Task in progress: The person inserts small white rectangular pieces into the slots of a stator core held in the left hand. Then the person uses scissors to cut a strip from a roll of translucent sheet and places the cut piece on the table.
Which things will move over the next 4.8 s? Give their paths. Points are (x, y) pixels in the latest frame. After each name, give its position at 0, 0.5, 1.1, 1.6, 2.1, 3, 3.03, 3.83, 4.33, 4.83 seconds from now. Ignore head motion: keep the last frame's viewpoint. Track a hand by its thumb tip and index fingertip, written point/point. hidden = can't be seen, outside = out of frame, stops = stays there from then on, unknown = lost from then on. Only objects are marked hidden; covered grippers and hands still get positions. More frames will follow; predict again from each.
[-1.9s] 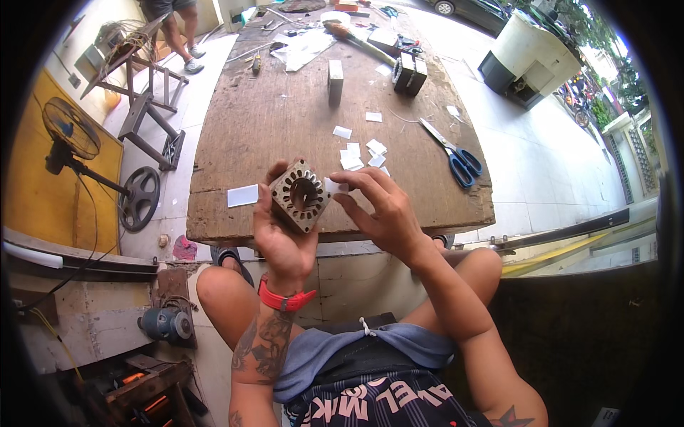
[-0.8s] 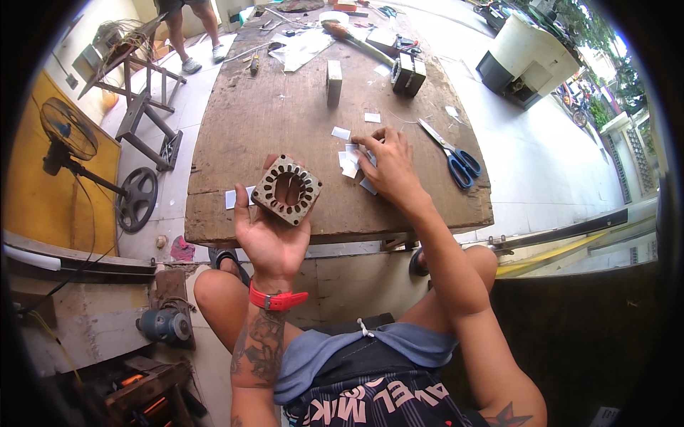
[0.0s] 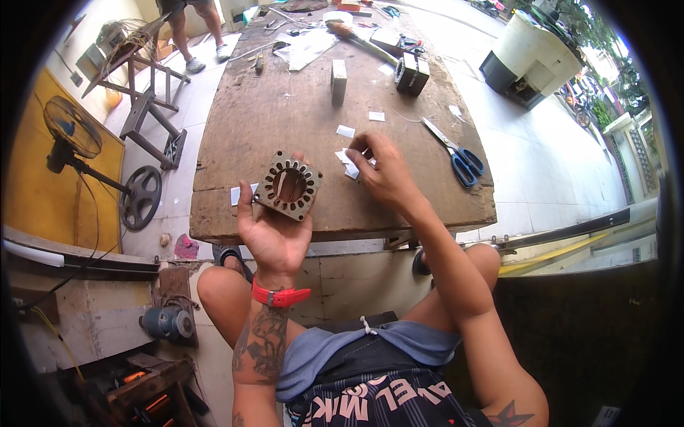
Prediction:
square metal stator core: (289, 186) (298, 189) (297, 189) (281, 187) (278, 177) (308, 201) (308, 201) (283, 188) (290, 185) (297, 192)
small white insulation piece: (352, 153) (329, 180) (317, 187) hidden hidden hidden hidden hidden hidden hidden
small white insulation piece: (345, 131) (345, 131) (345, 131) (345, 131) (312, 151) (337, 192) (337, 193) hidden hidden hidden
small white insulation piece: (376, 116) (376, 116) (376, 116) (376, 116) (376, 116) (376, 116) (376, 116) (376, 116) (378, 118) (335, 188)
left hand: (239, 182)/(283, 157) (260, 186)/(282, 154) (260, 186)/(281, 154) (235, 189)/(268, 159) (239, 182)/(259, 157) (280, 197)/(291, 167) (281, 197)/(291, 167) (242, 185)/(272, 157) (242, 180)/(278, 154) (253, 180)/(280, 162)
right hand: (349, 153)/(351, 147) (333, 189)/(331, 171) (331, 198)/(318, 178) (340, 168)/(343, 152) (320, 156)/(323, 148) (339, 200)/(338, 184) (339, 201)/(337, 186) (368, 132)/(367, 122) (382, 116)/(389, 112) (332, 198)/(331, 172)

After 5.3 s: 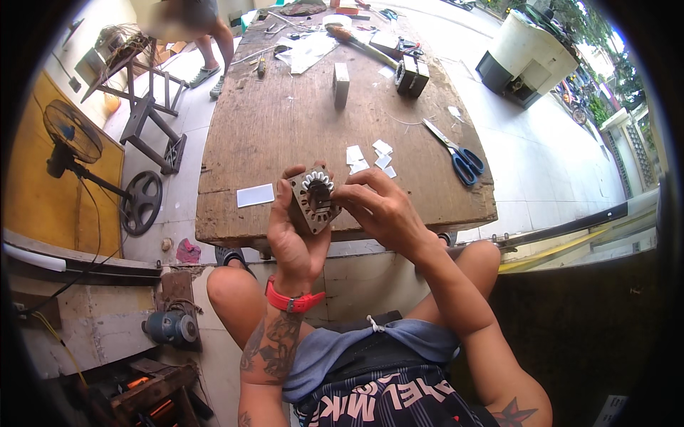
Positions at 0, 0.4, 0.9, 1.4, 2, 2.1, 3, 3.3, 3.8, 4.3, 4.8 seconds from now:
square metal stator core: (314, 199) (308, 199) (279, 189) (284, 188) (318, 199) (317, 199) (294, 196) (292, 198) (290, 194) (301, 198) (294, 198)
small white insulation piece: (360, 165) (360, 165) (355, 163) (333, 222) (347, 197) (337, 199) hidden hidden hidden hidden hidden
small white insulation piece: (354, 154) (354, 154) (354, 154) (354, 154) (354, 154) (354, 154) (354, 154) (336, 161) (336, 179) (332, 196) (330, 191)
left hand: (275, 183)/(299, 166) (261, 187)/(290, 167) (231, 185)/(267, 156) (238, 184)/(276, 158) (282, 190)/(310, 163) (281, 190)/(309, 163) (247, 192)/(285, 164) (250, 192)/(280, 160) (251, 191)/(275, 159) (263, 194)/(286, 160) (254, 198)/(280, 165)
right hand: (345, 206)/(336, 190) (334, 210)/(330, 186) (344, 169)/(347, 156) (345, 221)/(341, 211) (346, 205)/(346, 189) (346, 207)/(343, 192) (340, 166)/(346, 155) (338, 165)/(345, 155) (334, 182)/(333, 169) (330, 202)/(326, 185) (320, 211)/(324, 182)

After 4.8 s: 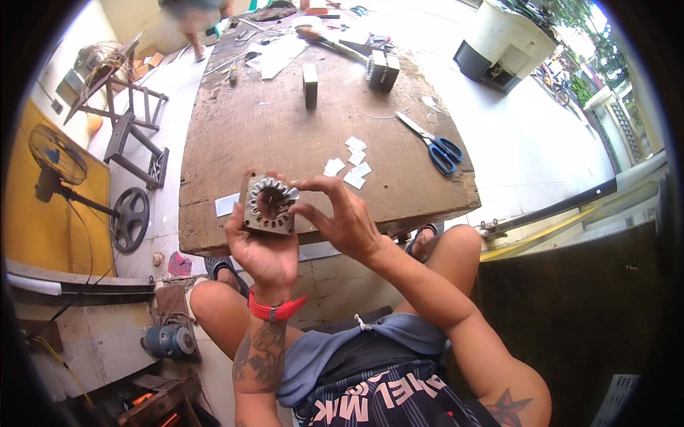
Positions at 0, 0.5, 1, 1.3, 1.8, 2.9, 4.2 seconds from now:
square metal stator core: (269, 203) (253, 200) (270, 195) (273, 202) (283, 206) (267, 198) (284, 206)
small white insulation piece: (337, 164) (336, 167) (341, 160) (321, 177) (303, 201) hidden hidden
small white insulation piece: (361, 170) (361, 170) (361, 170) (361, 170) (361, 170) (361, 169) (308, 203)
left hand: (230, 206)/(253, 172) (216, 206)/(238, 176) (237, 205)/(252, 171) (239, 198)/(253, 172) (251, 198)/(263, 174) (225, 197)/(248, 171) (246, 195)/(267, 172)
right hand: (296, 213)/(296, 184) (334, 170)/(341, 158) (344, 162)/(343, 151) (322, 185)/(319, 171) (312, 208)/(302, 193) (366, 172)/(363, 162) (312, 211)/(312, 194)

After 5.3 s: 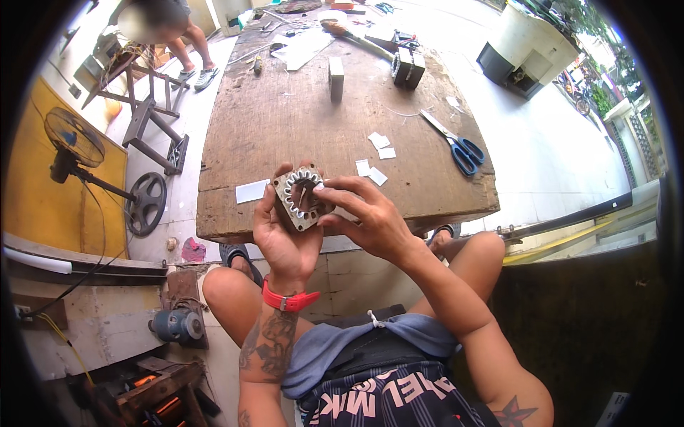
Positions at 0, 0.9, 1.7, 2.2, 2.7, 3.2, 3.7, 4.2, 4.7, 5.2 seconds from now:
square metal stator core: (300, 197) (302, 200) (296, 196) (305, 200) (300, 198) (292, 196) (283, 194) (282, 193) (304, 197) (307, 199)
small white insulation piece: (377, 176) (377, 176) (377, 176) (377, 176) (377, 176) (377, 176) (377, 176) (401, 164) (336, 195) (330, 205)
left hand: (263, 188)/(287, 163) (260, 191)/(288, 162) (269, 187)/(282, 162) (275, 190)/(292, 164) (261, 187)/(286, 163) (252, 186)/(278, 161) (244, 185)/(270, 160) (242, 185)/(268, 160) (265, 187)/(289, 162) (273, 190)/(293, 164)
right hand: (324, 223)/(318, 187) (329, 224)/(334, 209) (337, 209)/(333, 189) (335, 204)/(331, 189) (348, 198)/(357, 185) (387, 166)/(402, 168) (388, 169)/(401, 164) (392, 163)/(397, 163) (342, 205)/(334, 181) (338, 211)/(334, 198)

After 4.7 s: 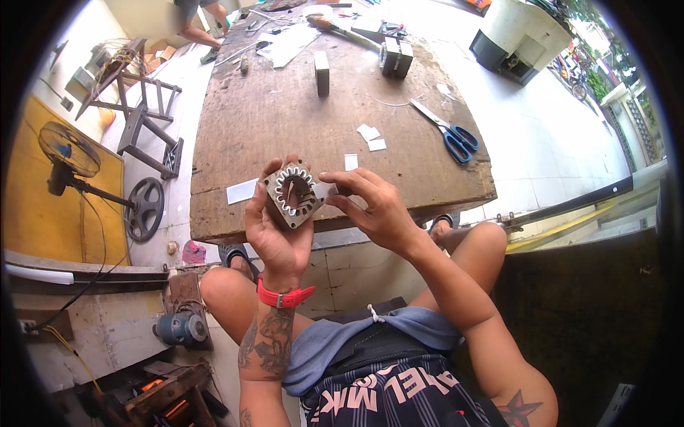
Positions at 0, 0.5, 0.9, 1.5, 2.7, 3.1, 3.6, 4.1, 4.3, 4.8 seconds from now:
square metal stator core: (293, 194) (295, 196) (292, 196) (286, 193) (305, 197) (307, 192) (302, 192) (304, 192) (304, 193) (299, 193)
small white insulation piece: (351, 161) (351, 161) (351, 161) (351, 163) (343, 190) (328, 196) (331, 190) (323, 197) (319, 199) (326, 190)
left hand: (253, 186)/(277, 160) (260, 189)/(280, 162) (253, 190)/(274, 162) (237, 185)/(270, 159) (265, 196)/(284, 157) (269, 193)/(287, 155) (262, 192)/(280, 155) (266, 196)/(282, 157) (265, 193)/(283, 157) (259, 192)/(278, 157)
right hand: (333, 200)/(323, 176) (329, 207)/(323, 193) (318, 210)/(318, 184) (349, 176)/(354, 162) (343, 200)/(340, 179) (337, 204)/(332, 189) (336, 201)/(329, 178) (330, 204)/(328, 189) (338, 203)/(328, 192) (329, 202)/(331, 182)

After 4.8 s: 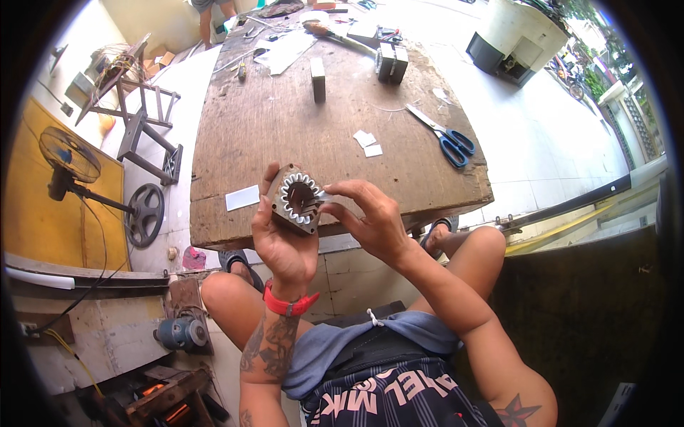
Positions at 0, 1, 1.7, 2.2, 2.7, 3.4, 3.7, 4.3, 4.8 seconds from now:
square metal stator core: (296, 200) (301, 198) (297, 196) (305, 203) (294, 198) (279, 195) (284, 186) (300, 195) (305, 197)
small white insulation piece: (373, 151) (372, 155) (345, 197) (320, 199) hidden hidden hidden hidden hidden
small white insulation piece: (361, 137) (361, 137) (361, 137) (361, 137) (361, 137) (361, 138) (358, 133) (333, 188) (320, 186)
left hand: (257, 199)/(275, 164) (301, 194)/(292, 168) (264, 195)/(277, 166) (276, 203)/(278, 170) (264, 200)/(270, 172) (239, 186)/(269, 167) (242, 186)/(268, 162) (255, 186)/(281, 166) (260, 190)/(284, 168)
right hand: (326, 208)/(327, 189) (372, 158)/(373, 147) (345, 201)/(345, 189) (341, 207)/(328, 192) (323, 219)/(321, 184) (368, 135)/(372, 129) (357, 133)/(360, 128) (334, 196)/(330, 176) (334, 201)/(327, 186)

